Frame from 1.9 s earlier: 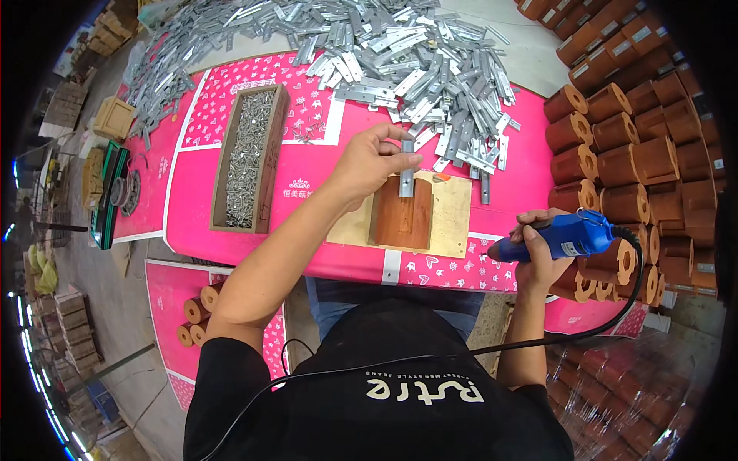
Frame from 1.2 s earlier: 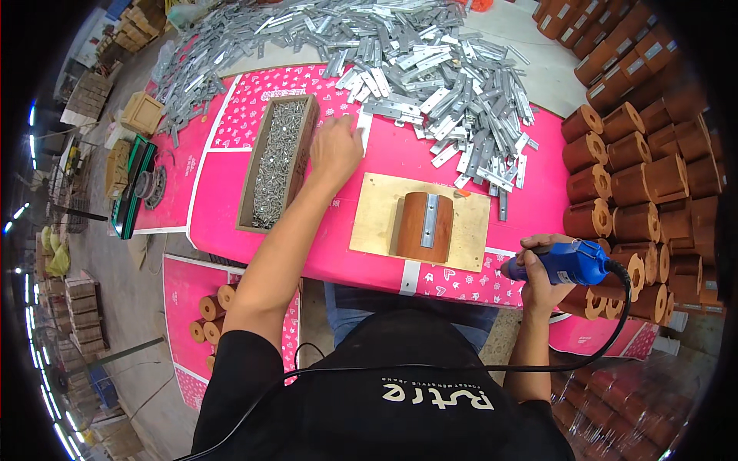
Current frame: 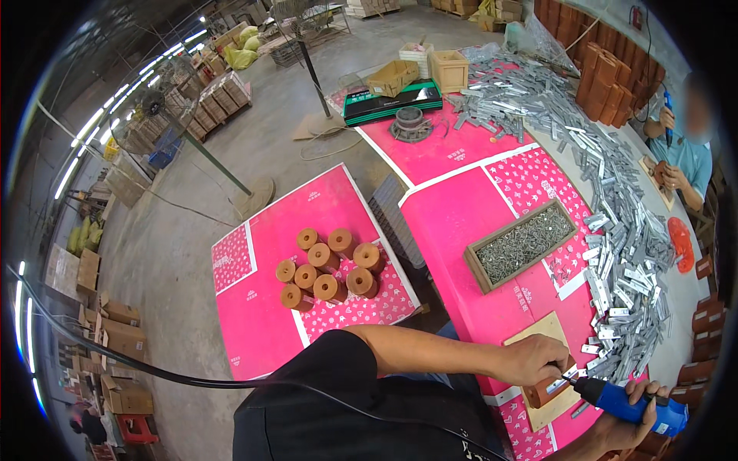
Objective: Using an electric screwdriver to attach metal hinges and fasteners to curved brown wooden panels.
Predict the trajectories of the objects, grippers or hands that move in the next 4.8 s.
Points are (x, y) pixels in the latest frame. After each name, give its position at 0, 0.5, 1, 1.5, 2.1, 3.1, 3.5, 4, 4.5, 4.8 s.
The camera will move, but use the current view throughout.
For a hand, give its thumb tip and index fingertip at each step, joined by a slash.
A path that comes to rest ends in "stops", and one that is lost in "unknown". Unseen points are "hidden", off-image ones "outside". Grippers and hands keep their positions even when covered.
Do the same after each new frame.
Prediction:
blue electric screwdriver: (630, 405) (629, 419) (641, 409) (649, 393) (645, 379) (630, 433) (628, 433) (633, 414) (635, 412) (637, 405)
small metal screw: hidden hidden (550, 385) (577, 371) hidden hidden hidden hidden hidden hidden
left hand: (556, 376)/(554, 370) (555, 390)/(557, 386) (550, 388)/(551, 386) (559, 389)/(571, 372) (557, 386)/(568, 372) (550, 298)/(558, 291) (556, 309)/(556, 309) (539, 381)/(543, 379) (541, 381)/(546, 381) (544, 381)/(549, 380)
right hand: (650, 404)/(659, 390) (652, 415)/(661, 400) (656, 408)/(667, 388) (636, 375)/(657, 358) (621, 361)/(641, 349) (623, 438)/(647, 421) (624, 434)/(643, 416) (635, 416)/(651, 394) (634, 412)/(650, 391) (622, 398)/(644, 378)

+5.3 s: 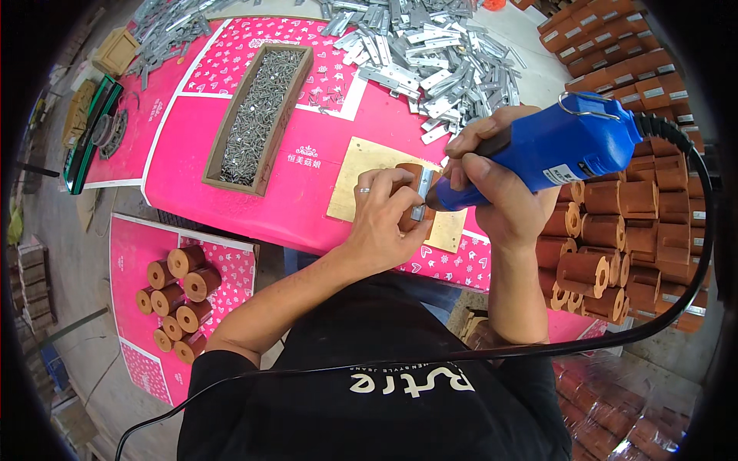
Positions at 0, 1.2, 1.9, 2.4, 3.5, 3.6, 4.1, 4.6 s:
blue electric screwdriver: (540, 154) (583, 226) (531, 219) (534, 226) (531, 222) (530, 220) (535, 215) (532, 222)
left hand: (423, 218)/(416, 204) (406, 235)/(411, 155) (417, 215)/(436, 161) (343, 82)/(331, 78) (376, 87)/(373, 75) (377, 92)/(375, 79) (442, 151)/(430, 144) (431, 166)/(423, 146)
right hand: (471, 162)/(492, 115) (563, 242)/(584, 202) (497, 217)/(514, 195) stops

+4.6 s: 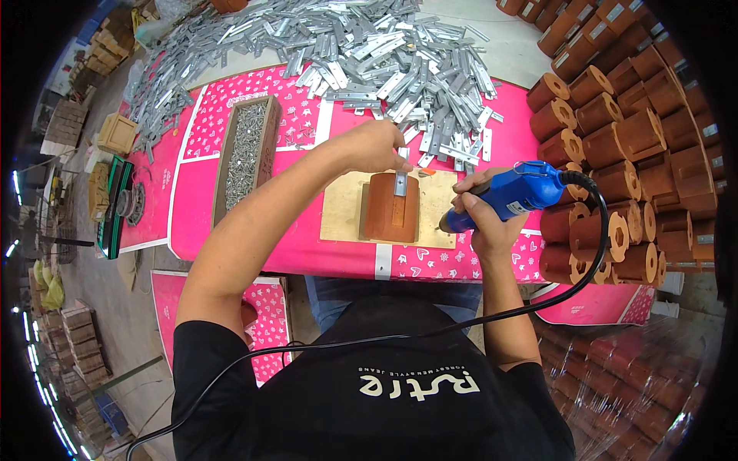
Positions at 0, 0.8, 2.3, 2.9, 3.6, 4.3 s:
blue electric screwdriver: (507, 196) (514, 193) (519, 143) (502, 128) (484, 126) (532, 185)
silver metal hinge plate: (401, 172) (398, 201) stops
left hand: (404, 170)/(395, 153) (376, 197)/(376, 185) (414, 207)/(409, 185) (411, 199)/(403, 183) (413, 200)/(403, 173) (329, 144)/(324, 130)
right hand: (467, 197)/(482, 176) (487, 190)/(498, 170) (494, 134)/(501, 106) (458, 126)/(473, 93) (428, 137)/(439, 98) (515, 198)/(531, 154)

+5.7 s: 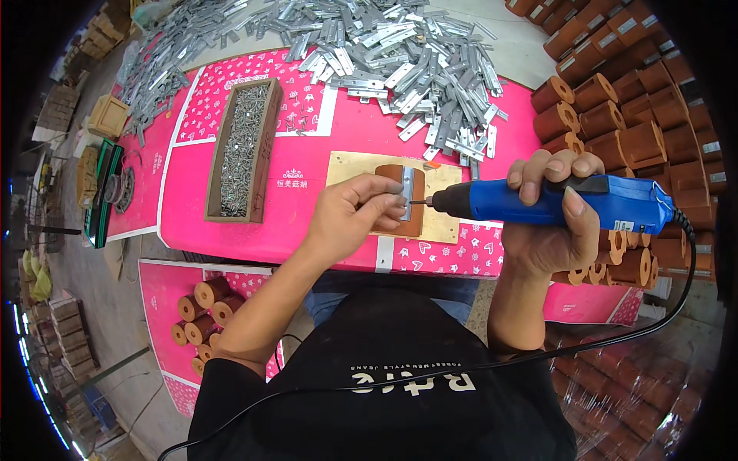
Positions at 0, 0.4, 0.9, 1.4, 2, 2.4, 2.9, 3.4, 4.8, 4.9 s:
blue electric screwdriver: (556, 202) (554, 197) (553, 193) (551, 188) (528, 167) (513, 174) (523, 188) (533, 204) (520, 206) (523, 207)
left hand: (390, 197)/(398, 189) (389, 196)/(391, 185) (399, 210)/(399, 204) (412, 217)/(410, 206) (412, 221)/(404, 203) (412, 219)/(407, 199) (395, 233)/(386, 162) (398, 228)/(418, 175) (419, 141)/(408, 127) (419, 146)/(407, 133)
right hand: (574, 204)/(584, 159) (573, 201)/(580, 156) (570, 195)/(574, 150) (542, 190)/(547, 145) (474, 173)/(488, 134) (446, 182)/(465, 143) (495, 221)/(505, 173) (497, 207)/(515, 178) (478, 202)/(494, 182) (480, 201)/(494, 183)

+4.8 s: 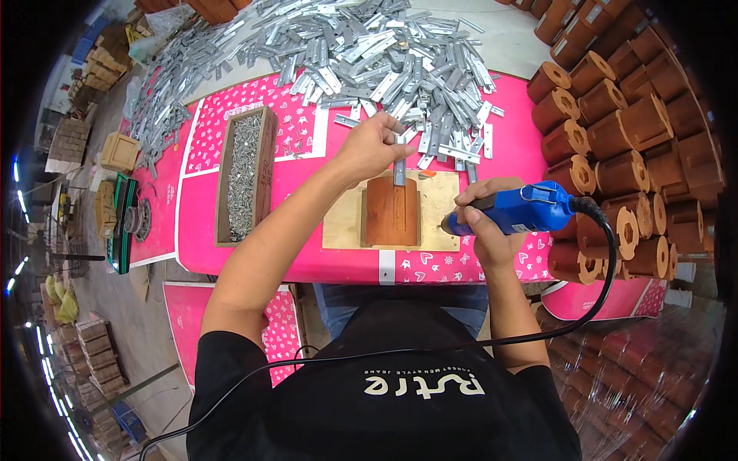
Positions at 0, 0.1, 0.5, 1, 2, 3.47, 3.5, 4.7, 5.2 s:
blue electric screwdriver: (512, 210) (516, 211) (515, 213) (513, 208) (541, 195) (510, 142) (509, 143) (549, 192) (531, 211)
silver metal hinge plate: (400, 160) (401, 164) (401, 205) stops
small metal screw: hidden hidden hidden hidden (402, 204) (397, 188) (397, 189) hidden hidden
left hand: (412, 151)/(400, 138) (412, 157)/(399, 144) (365, 163)/(359, 144) (303, 146)/(300, 140) (404, 207)/(398, 201) (407, 199)/(405, 180) (406, 200)/(405, 181) (319, 160)/(315, 143) (306, 146)/(304, 142)
right hand: (467, 210)/(483, 188) (469, 209)/(483, 189) (474, 210)/(491, 188) (473, 207)/(488, 185) (568, 191)/(568, 151) (473, 138)/(479, 110) (468, 139)/(475, 111) (537, 190)/(548, 159) (508, 211)/(518, 185)

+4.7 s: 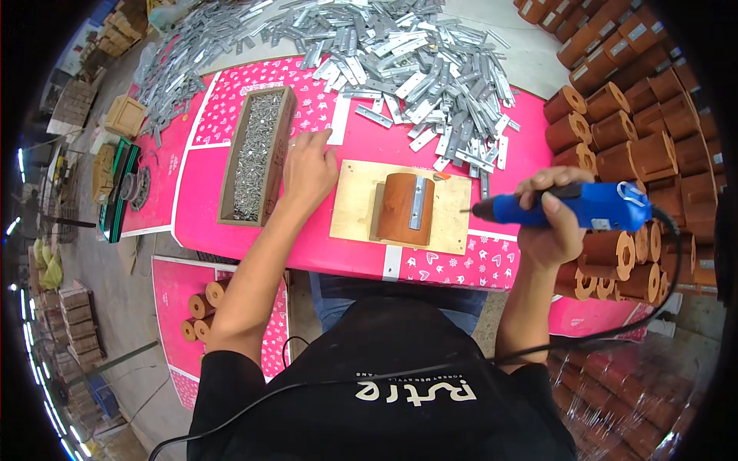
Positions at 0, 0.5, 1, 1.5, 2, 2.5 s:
blue electric screwdriver: (565, 207) (543, 223) (561, 209) (556, 204) (547, 192) (538, 185)
left hand: (336, 148)/(334, 131) (323, 133)/(321, 129) (397, 204)/(399, 197) (406, 220)/(407, 211) (418, 229)/(416, 214) (422, 227)/(417, 209)
right hand: (554, 204)/(567, 178) (522, 221)/(533, 198) (571, 206)/(577, 172) (565, 201)/(568, 161) (524, 185)/(532, 151) (502, 182)/(512, 148)

